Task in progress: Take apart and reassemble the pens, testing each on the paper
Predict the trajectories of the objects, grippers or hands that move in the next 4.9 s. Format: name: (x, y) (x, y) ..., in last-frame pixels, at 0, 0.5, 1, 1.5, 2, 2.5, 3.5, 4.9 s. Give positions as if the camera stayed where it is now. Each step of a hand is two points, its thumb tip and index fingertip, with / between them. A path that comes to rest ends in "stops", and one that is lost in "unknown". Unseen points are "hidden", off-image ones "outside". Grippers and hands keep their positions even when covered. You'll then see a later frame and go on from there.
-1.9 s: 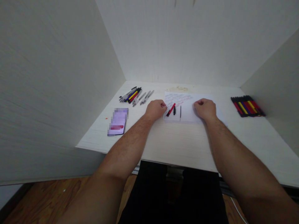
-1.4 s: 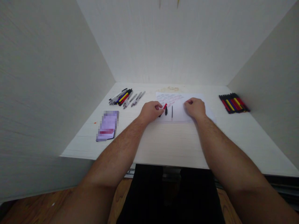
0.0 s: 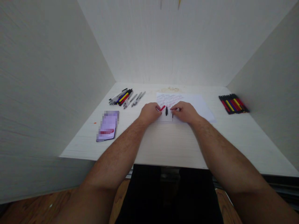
red pen barrel: (161, 110) (162, 104) (166, 105) (167, 107) stops
thin ink refill: (172, 114) (178, 108) (183, 101) (182, 97) (178, 100) (178, 100) (176, 101) (175, 102)
left hand: (160, 113)/(160, 111) (161, 108)/(162, 107) (164, 109)/(165, 107) (166, 110)/(167, 109) (168, 111)/(169, 110) stops
right hand: (173, 111)/(171, 110) (180, 110)/(178, 110) (184, 98)/(182, 98) (187, 93)/(189, 95) (178, 99)/(179, 100) (179, 98)/(181, 100) (178, 99)/(181, 99) (176, 99)/(177, 101)

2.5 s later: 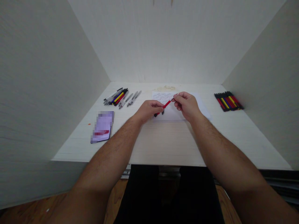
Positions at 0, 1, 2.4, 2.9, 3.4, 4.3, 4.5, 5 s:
red pen barrel: (164, 107) (163, 107) (163, 107) (160, 106) (157, 106) (159, 107) (159, 106) (159, 104)
thin ink refill: (173, 99) (172, 100) (171, 100) (168, 95) (164, 96) (165, 97) stops
left hand: (163, 110)/(164, 109) (163, 110)/(163, 109) (162, 110)/(165, 110) (161, 109)/(161, 107) (160, 108)/(159, 107) (160, 109)/(160, 108) (160, 109)/(160, 108) (160, 108)/(159, 106)
right hand: (174, 97)/(176, 98) (173, 97)/(176, 98) (171, 97)/(172, 100) (170, 100)/(170, 98) (166, 112)/(165, 107) (166, 112)/(166, 110) (168, 112)/(167, 108) (171, 110)/(171, 110)

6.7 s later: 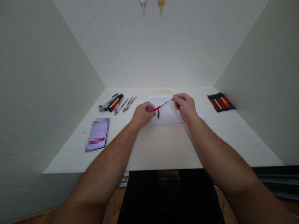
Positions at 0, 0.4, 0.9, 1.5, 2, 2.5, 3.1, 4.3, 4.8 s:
thin ink refill: (164, 103) (166, 103) (165, 104) (166, 104) (166, 105) (164, 106) (163, 107) (164, 105) (160, 98)
right hand: (173, 97)/(175, 97) (171, 100)/(173, 99) (168, 102)/(170, 102) (167, 102)/(170, 103) (164, 102)/(170, 102) (163, 104)/(168, 103) (163, 103)/(168, 103) (163, 102)/(166, 105) (164, 105)/(163, 105)

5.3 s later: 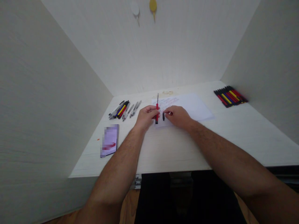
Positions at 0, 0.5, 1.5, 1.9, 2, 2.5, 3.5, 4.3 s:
red pen barrel: (157, 113) (159, 115) (163, 114) (163, 117) (163, 116) (163, 114) stops
thin ink refill: (158, 98) (166, 103) (168, 105) stops
left hand: (159, 112)/(159, 109) (161, 115)/(163, 113) (164, 116)/(166, 115) (165, 118)/(167, 116) (164, 117)/(166, 115) (164, 116)/(165, 116) (162, 116)/(163, 117) (163, 114)/(164, 114)
right hand: (166, 114)/(164, 113) (167, 105)/(167, 103) (167, 103)/(170, 105) stops

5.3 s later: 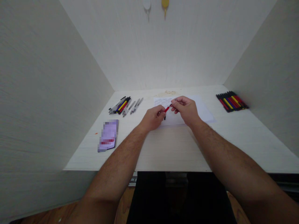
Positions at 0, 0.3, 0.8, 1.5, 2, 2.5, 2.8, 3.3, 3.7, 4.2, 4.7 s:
red pen barrel: (165, 111) (166, 111) (165, 110) (158, 110) (158, 110) (159, 111) (162, 112) stops
thin ink refill: (171, 105) (172, 105) (170, 104) (161, 97) (162, 98) (163, 98) (169, 101) (171, 102) hidden hidden hidden
black pen grip tip: (165, 118) (165, 118) (165, 118) (165, 118) (170, 117) (175, 112) (174, 104) (172, 104) stops
left hand: (164, 114)/(165, 115) (164, 113)/(165, 115) (164, 112)/(165, 113) (159, 109)/(159, 111) (159, 110)/(159, 112) (160, 111)/(160, 112) (163, 112)/(164, 113) (164, 113)/(165, 113) stops
right hand: (172, 101)/(173, 103) (172, 101)/(173, 103) (171, 102)/(172, 102) (169, 114)/(168, 115) (169, 112)/(170, 114) (176, 113)/(175, 110) (174, 103)/(175, 103) stops

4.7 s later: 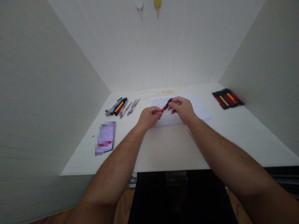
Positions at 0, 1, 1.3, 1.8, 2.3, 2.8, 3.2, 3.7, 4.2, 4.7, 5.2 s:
thin ink refill: hidden hidden hidden (168, 101) (169, 101) (168, 103) (170, 103) (169, 105) (168, 107) hidden hidden
black pen grip tip: (168, 104) (168, 104) (168, 103) (174, 99) (175, 98) (177, 96) (177, 96) (175, 98) (171, 103) stops
left hand: (162, 114)/(163, 113) (162, 113)/(164, 111) (162, 114)/(165, 109) stops
right hand: (168, 104)/(170, 103) (168, 104)/(171, 103) (168, 103)/(171, 102) (174, 98)/(177, 97) (177, 96)/(180, 93) (180, 91)/(184, 93) (180, 90)/(183, 93) (177, 93)/(180, 95) (173, 99)/(175, 98) (172, 100)/(174, 99) (171, 100)/(172, 100)

